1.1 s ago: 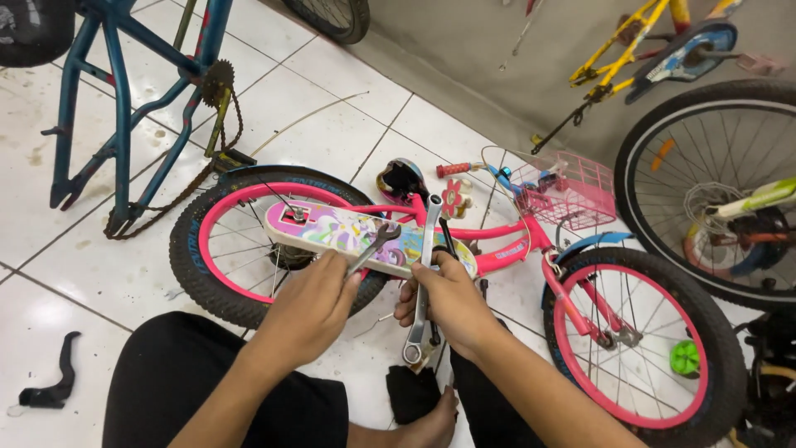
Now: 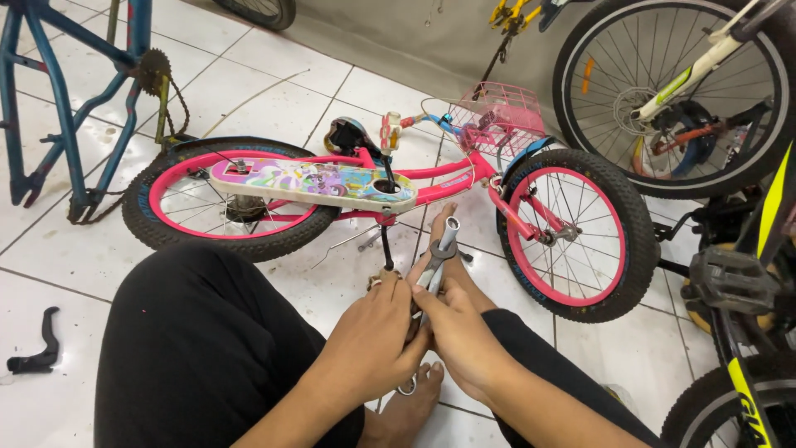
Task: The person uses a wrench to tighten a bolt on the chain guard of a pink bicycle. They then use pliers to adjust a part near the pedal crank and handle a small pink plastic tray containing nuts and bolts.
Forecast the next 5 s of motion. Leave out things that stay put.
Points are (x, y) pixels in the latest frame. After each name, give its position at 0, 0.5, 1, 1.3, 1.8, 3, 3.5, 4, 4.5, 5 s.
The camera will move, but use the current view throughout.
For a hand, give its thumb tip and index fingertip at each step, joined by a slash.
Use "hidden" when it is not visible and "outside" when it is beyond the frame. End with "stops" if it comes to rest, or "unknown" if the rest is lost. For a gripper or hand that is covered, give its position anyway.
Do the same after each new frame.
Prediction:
bunch of steel wrenches: (430, 289) (420, 273) (391, 253) (358, 255) (360, 276) (349, 264) (351, 258) (352, 260) (350, 259) (332, 268)
left hand: (427, 323)/(412, 304) (426, 310)/(406, 296) (374, 282)/(373, 274) (349, 275)/(350, 272) (329, 287)/(337, 293) (333, 281)/(341, 284) (334, 282)/(344, 271) (327, 286)/(341, 275) (328, 283)/(340, 270) (372, 214)/(380, 220)
right hand: (414, 284)/(411, 288) (410, 279)/(411, 281) (378, 259)/(377, 258) (352, 260)/(346, 258) (406, 213)/(401, 221) (401, 205)/(407, 207) stops

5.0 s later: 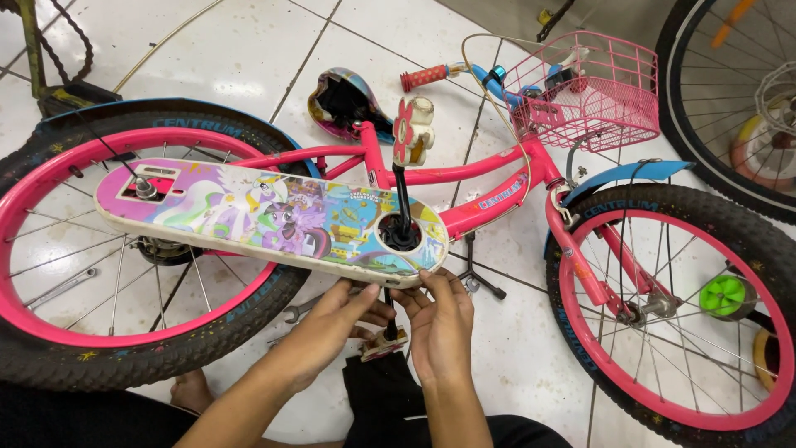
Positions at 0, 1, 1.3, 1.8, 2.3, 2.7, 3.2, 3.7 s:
small pink plastic tray: outside outside outside outside outside (456, 373) (387, 371) (406, 362)
left hand: (376, 287)/(388, 284) (530, 421)/(523, 418) outside outside outside/(615, 441) (448, 354)/(451, 329) (362, 342)/(379, 320) (374, 338)/(392, 326)
right hand: (425, 272)/(427, 269) (570, 399)/(567, 385) outside outside outside (504, 398)/(489, 406) (385, 333)/(380, 314) (390, 328)/(388, 312)

